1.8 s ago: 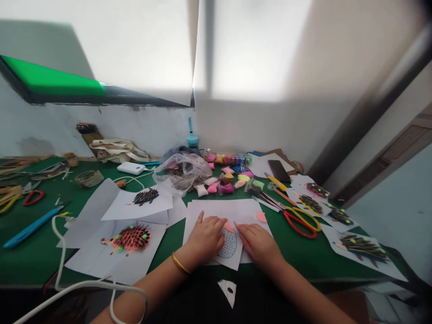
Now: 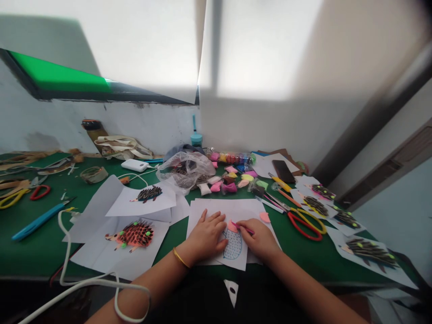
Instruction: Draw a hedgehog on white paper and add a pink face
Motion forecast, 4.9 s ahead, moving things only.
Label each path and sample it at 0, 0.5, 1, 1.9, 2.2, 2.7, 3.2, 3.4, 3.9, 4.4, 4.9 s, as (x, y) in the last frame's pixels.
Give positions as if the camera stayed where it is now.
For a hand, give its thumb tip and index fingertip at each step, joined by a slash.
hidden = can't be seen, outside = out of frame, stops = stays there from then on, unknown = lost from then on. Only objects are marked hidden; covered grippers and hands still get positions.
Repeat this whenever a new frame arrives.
white paper with hedgehog drawing: (230, 242) (230, 242) (230, 242) (230, 243) (230, 243) (229, 242) (235, 236) (241, 233) (236, 226) stops
pink clay sculpting tool: (242, 228) (238, 227) (241, 229) (243, 229) (242, 232) (240, 242) (252, 226) (257, 210) (242, 220) (240, 218) (235, 221)
left hand: (227, 242)/(228, 228) (227, 243)/(228, 229) (226, 242)/(228, 229) (232, 244)/(238, 230) (231, 243)/(233, 222) (223, 223)/(228, 214) (218, 219)/(220, 218) (218, 226)/(220, 220) (228, 253)/(229, 240) (228, 251)/(229, 237) (228, 249)/(228, 234)
right hand: (241, 228)/(235, 225) (243, 228)/(236, 226) (245, 230)/(238, 227) (247, 234)/(241, 227) (248, 237)/(242, 234) (243, 272)/(238, 253) (261, 241)/(250, 239) (265, 228)/(251, 218) (243, 219)/(234, 215) (235, 219)/(232, 220) (233, 218)/(230, 222)

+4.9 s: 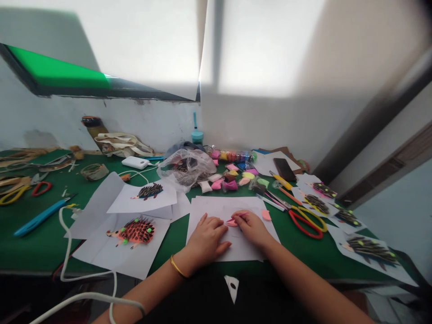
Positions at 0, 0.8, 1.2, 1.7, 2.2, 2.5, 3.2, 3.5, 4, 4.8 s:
pink clay sculpting tool: (236, 219) (235, 219) (235, 220) (241, 220) (246, 227) (244, 226) (249, 230) (253, 223) (238, 222) (236, 221)
right hand: (234, 216)/(231, 220) (235, 215)/(232, 220) (234, 216)/(231, 221) (239, 219)/(237, 220) (243, 228)/(239, 229) (243, 226)/(239, 227) (257, 242)/(244, 231) (257, 225)/(245, 221) (246, 228)/(235, 219) (245, 227)/(234, 222)

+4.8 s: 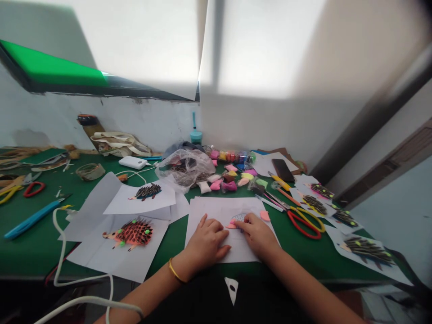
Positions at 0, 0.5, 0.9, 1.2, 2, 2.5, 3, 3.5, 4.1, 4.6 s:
pink clay sculpting tool: (235, 222) (235, 222) (237, 222) (239, 219) (236, 222) (236, 221) (234, 225) (232, 222) (231, 224) (245, 223)
right hand: (245, 228)/(234, 223) (245, 228)/(234, 222) (247, 227)/(235, 220) (248, 224)/(237, 218) (246, 229)/(236, 222) (246, 230)/(235, 222) (246, 231)/(234, 225) (240, 221)/(233, 222) (235, 223)/(232, 225) (250, 223)/(249, 228)

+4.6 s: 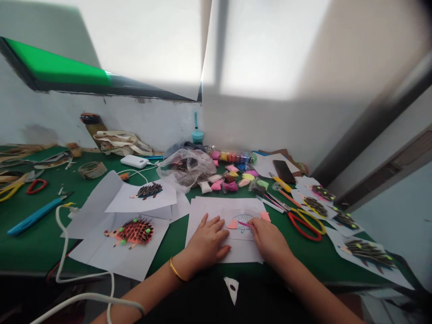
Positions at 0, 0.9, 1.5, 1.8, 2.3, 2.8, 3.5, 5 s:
pink clay sculpting tool: (245, 223) (238, 226) (238, 226) (238, 225) (236, 227) (234, 228) (232, 231) (242, 225)
right hand: (251, 224)/(249, 228) (241, 222)/(241, 225) (242, 221)/(241, 224) (243, 221)/(241, 223) (239, 223)/(239, 226) (236, 226)/(237, 227) (237, 230)/(237, 232) (244, 224)/(243, 228)

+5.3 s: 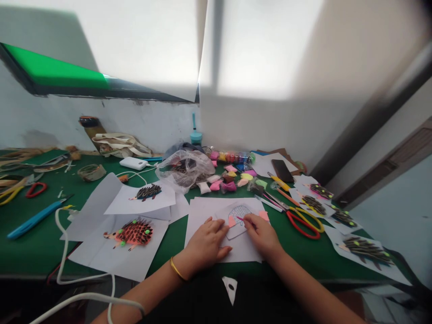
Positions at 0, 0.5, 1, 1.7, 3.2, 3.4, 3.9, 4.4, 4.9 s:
pink clay sculpting tool: (243, 220) (244, 217) (246, 214) (241, 220) (239, 227) (239, 228) (244, 221) (246, 220) (245, 217)
left hand: (230, 250)/(231, 227) (234, 240)/(235, 222) (226, 235)/(226, 225) (227, 241)/(231, 228) (229, 240)/(231, 224) (229, 240)/(231, 224) (228, 240)/(236, 225) (227, 237)/(229, 218) (230, 241)/(233, 228)
right hand: (246, 221)/(241, 222) (247, 220)/(239, 215) (248, 217)/(241, 213) (248, 227)/(238, 219) (245, 233)/(237, 227) (246, 233)/(237, 228) (251, 227)/(242, 220) (251, 226)/(243, 218) (253, 221)/(241, 212)

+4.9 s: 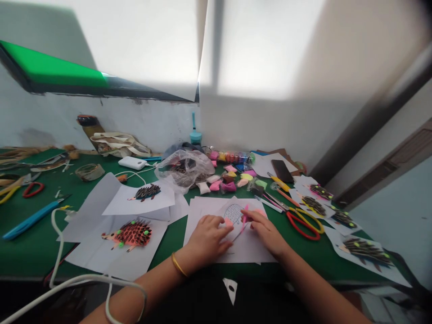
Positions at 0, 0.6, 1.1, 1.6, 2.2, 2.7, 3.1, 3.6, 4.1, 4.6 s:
pink clay sculpting tool: (245, 218) (247, 226) (242, 211) (239, 219) (235, 222) (230, 227) stops
left hand: (229, 242)/(233, 229) (228, 246)/(223, 230) (231, 250)/(225, 236) (230, 249)/(226, 233) (231, 250)/(228, 229) (227, 247)/(225, 235) stops
right hand: (253, 222)/(241, 213) (250, 231)/(239, 223) (245, 217)/(240, 203) (242, 225)/(238, 221) (241, 224)/(230, 220) (233, 229)/(226, 227) (233, 229)/(226, 228) (233, 231)/(226, 230) (231, 230)/(225, 228) (230, 229)/(224, 226)

